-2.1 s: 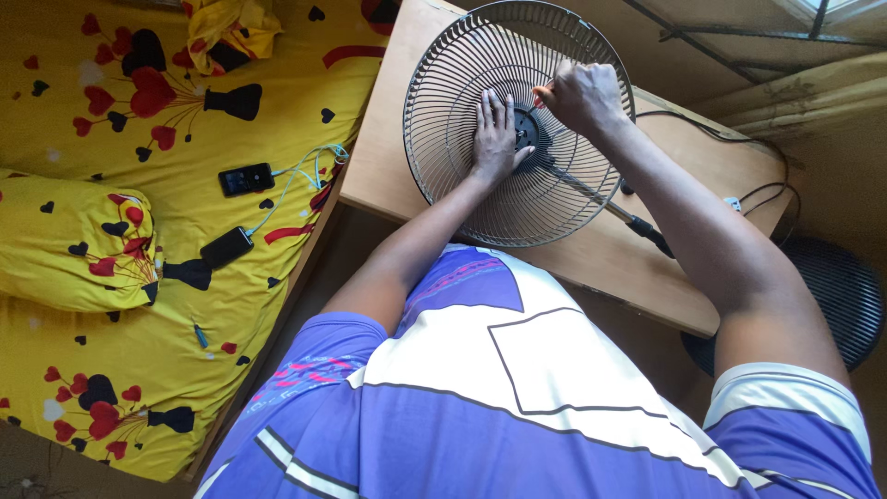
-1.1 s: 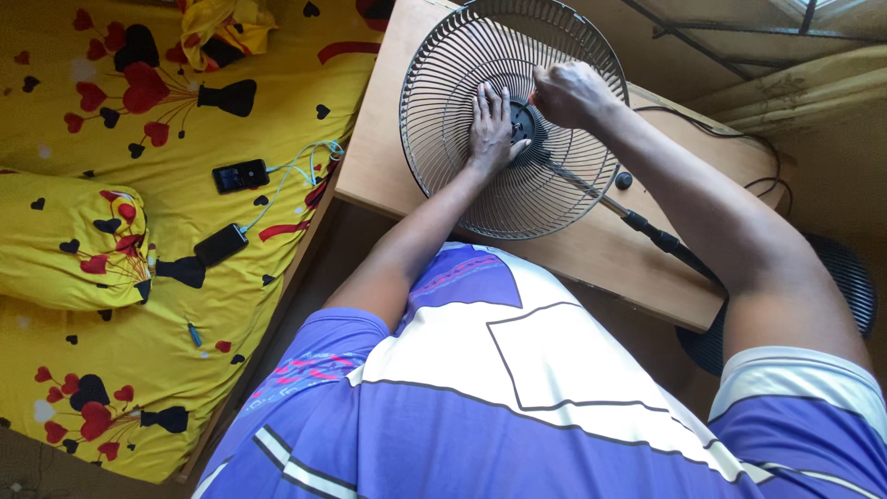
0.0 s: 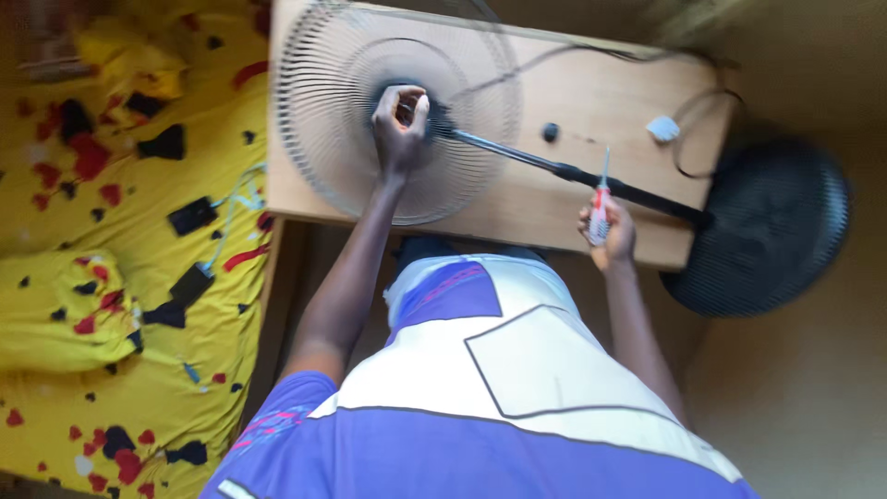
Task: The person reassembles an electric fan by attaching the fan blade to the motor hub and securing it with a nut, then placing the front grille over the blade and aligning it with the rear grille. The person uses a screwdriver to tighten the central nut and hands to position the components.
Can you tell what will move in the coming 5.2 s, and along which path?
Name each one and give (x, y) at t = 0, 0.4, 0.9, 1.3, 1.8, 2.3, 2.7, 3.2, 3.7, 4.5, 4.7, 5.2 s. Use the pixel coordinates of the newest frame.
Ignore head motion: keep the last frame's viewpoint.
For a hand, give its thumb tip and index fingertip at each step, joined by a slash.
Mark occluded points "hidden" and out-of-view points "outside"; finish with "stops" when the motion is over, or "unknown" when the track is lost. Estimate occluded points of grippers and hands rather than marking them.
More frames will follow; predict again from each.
red and white handled screwdriver: (600, 202) (660, 218) (705, 227) (676, 212) (563, 144) (489, 144) (477, 162) (467, 147) (470, 142) (478, 127) (474, 110) (474, 101)
small metal screw: (575, 137) (575, 137) (581, 110) (582, 103) (530, 161) (485, 148) (445, 124) (430, 122) (431, 120) (446, 111) stops
left hand: (423, 100)/(419, 95) (575, 144)/(566, 143) (576, 132)/(580, 126) (578, 104)/(584, 107) (525, 161)/(535, 161) (470, 155)/(484, 151) (430, 135)/(448, 128) (423, 127)/(439, 119) (426, 125)/(440, 116) (443, 112)/(453, 109) (443, 110)/(452, 108) (446, 109)/(456, 100)
right hand: (610, 201)/(594, 201) (647, 227)/(650, 224) (690, 235)/(695, 232) (671, 221)/(667, 219) (542, 158)/(545, 152) (475, 165)/(478, 146) (479, 167)/(480, 161) (468, 155)/(473, 140) (469, 151)/(473, 133) (477, 138)/(485, 120) (486, 124)/(480, 98) (491, 113)/(486, 94)

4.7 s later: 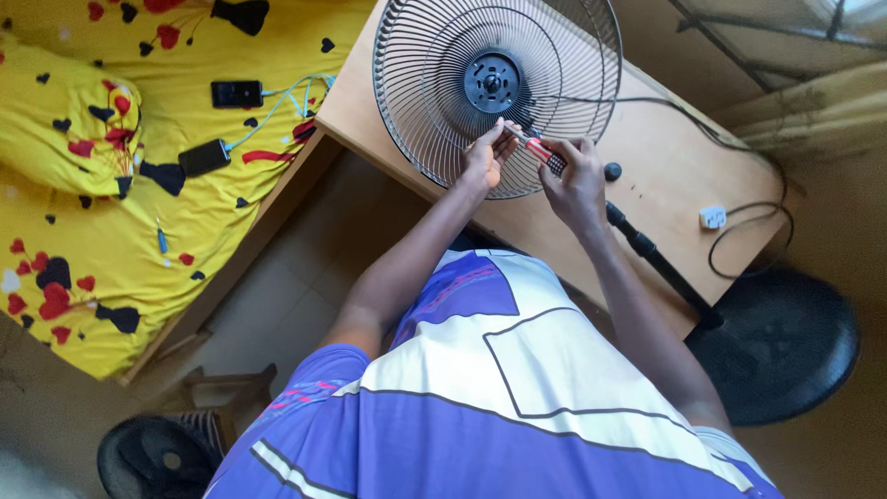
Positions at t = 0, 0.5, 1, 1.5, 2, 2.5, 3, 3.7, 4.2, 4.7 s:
red and white handled screwdriver: (536, 147) (539, 136) (538, 131) (539, 128) (533, 108) (532, 101) (528, 98) (526, 97) (522, 100) (527, 96)
left hand: (500, 120)/(508, 122) (503, 120)/(515, 117) (512, 130)/(524, 118) (518, 132)/(527, 123) (526, 145)/(489, 89) (538, 146)/(495, 81) (538, 145)/(494, 80) (537, 145)/(495, 79) (532, 142)/(501, 86) (531, 100)/(528, 84)
right hand: (540, 165)/(547, 140) (548, 155)/(552, 136) (548, 148)/(550, 130) (546, 143)/(549, 123) (540, 119)/(543, 79) (528, 99)/(552, 77) (520, 102)/(536, 68) (510, 100)/(540, 76) (504, 95)/(545, 84) (521, 106)/(518, 78)

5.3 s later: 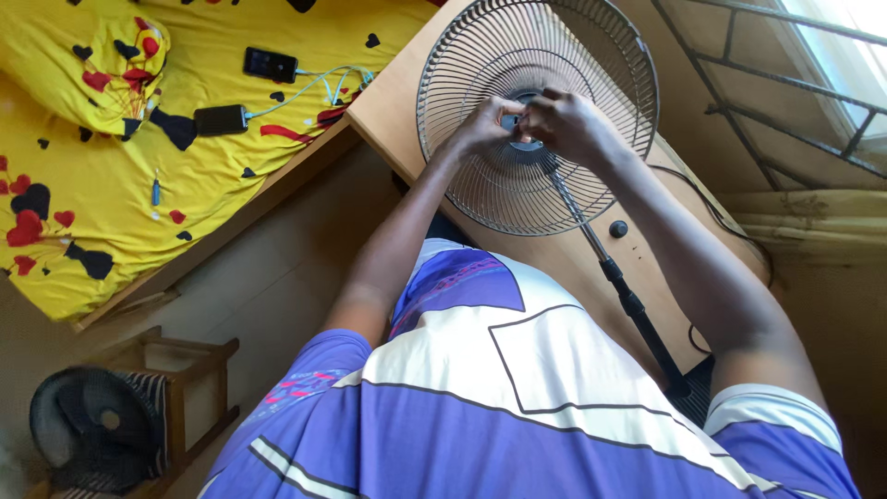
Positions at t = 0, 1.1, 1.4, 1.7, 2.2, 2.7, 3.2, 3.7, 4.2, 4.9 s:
left hand: (534, 142)/(537, 122) (533, 138)/(535, 124) (534, 142)/(530, 126) (535, 143)/(536, 111) (523, 131)/(520, 125) (528, 139)/(530, 120) (510, 163)/(515, 83) (504, 174)/(510, 89) stops
right hand: (520, 137)/(526, 120) (531, 145)/(523, 110) (524, 137)/(535, 108) (526, 127)/(545, 106) (522, 129)/(516, 102) (513, 121)/(549, 119) (520, 131)/(547, 113) (533, 136)/(530, 114) (517, 124)/(548, 119) (513, 116)/(551, 118)

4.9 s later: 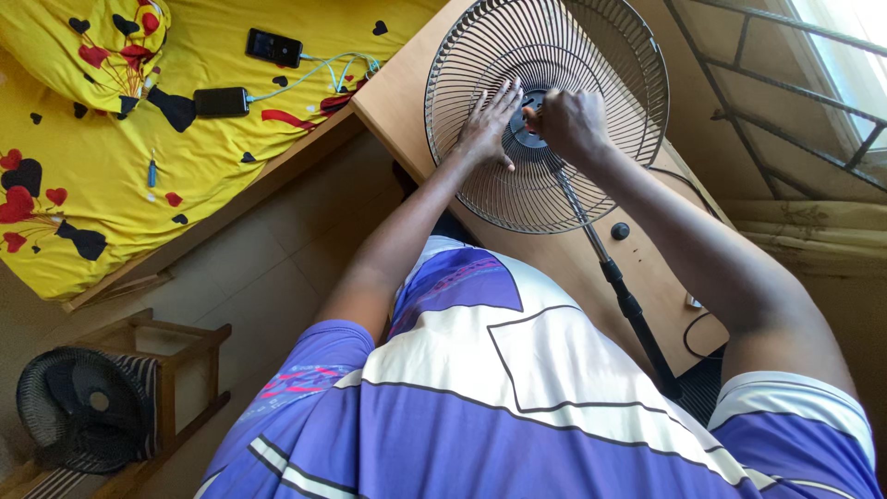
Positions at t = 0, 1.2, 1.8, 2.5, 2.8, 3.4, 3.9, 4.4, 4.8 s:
right hand: (521, 116)/(559, 119) (527, 130)/(529, 105) (524, 123)/(541, 97) (526, 118)/(556, 112) (527, 126)/(529, 106) (529, 126)/(549, 108) (523, 122)/(561, 126) (533, 124)/(531, 98) (527, 118)/(553, 104)

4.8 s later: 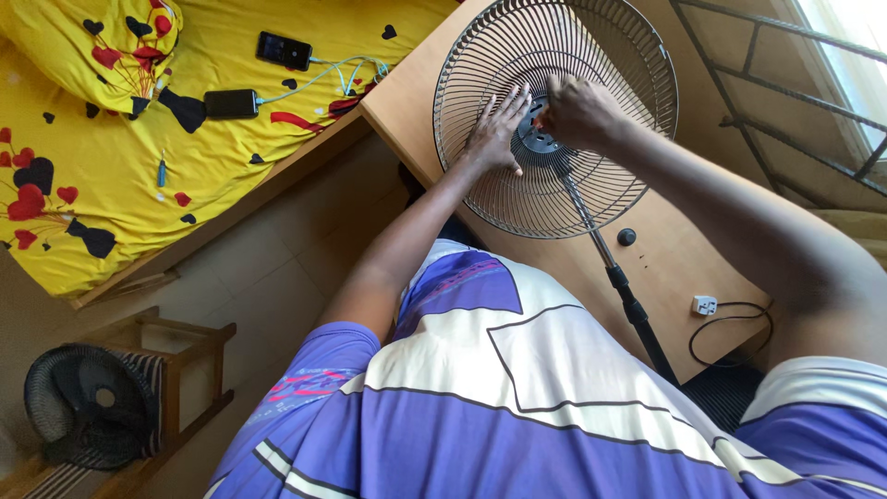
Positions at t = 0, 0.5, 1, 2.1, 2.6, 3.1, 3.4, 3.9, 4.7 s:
right hand: (534, 119)/(560, 104) (531, 137)/(535, 112) (544, 131)/(539, 102) (525, 135)/(532, 106) (540, 130)/(533, 107) (541, 109)/(576, 120) (539, 139)/(532, 114) (533, 116)/(568, 123) (516, 135)/(527, 107)

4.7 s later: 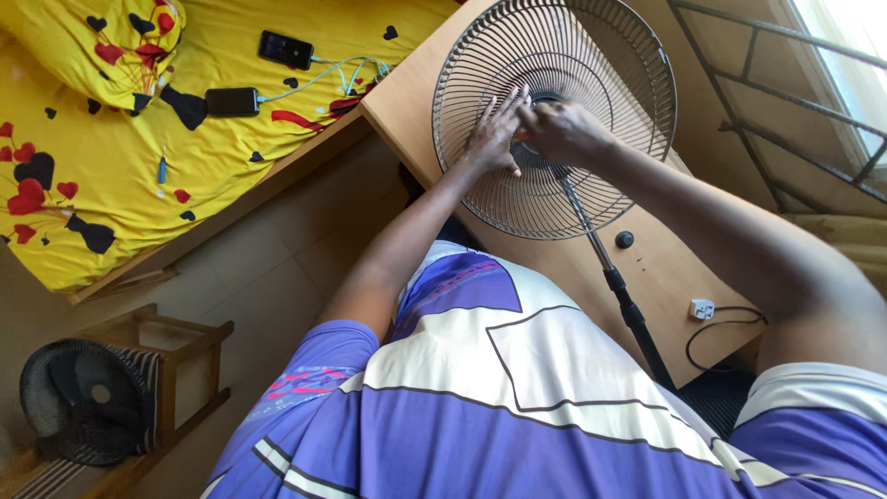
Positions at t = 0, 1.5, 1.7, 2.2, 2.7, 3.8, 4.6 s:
red and white handled screwdriver: (524, 134) (566, 88) stops
right hand: (516, 138)/(526, 110) (573, 75)/(590, 76) (572, 74)/(589, 74) (571, 76)/(585, 74) stops

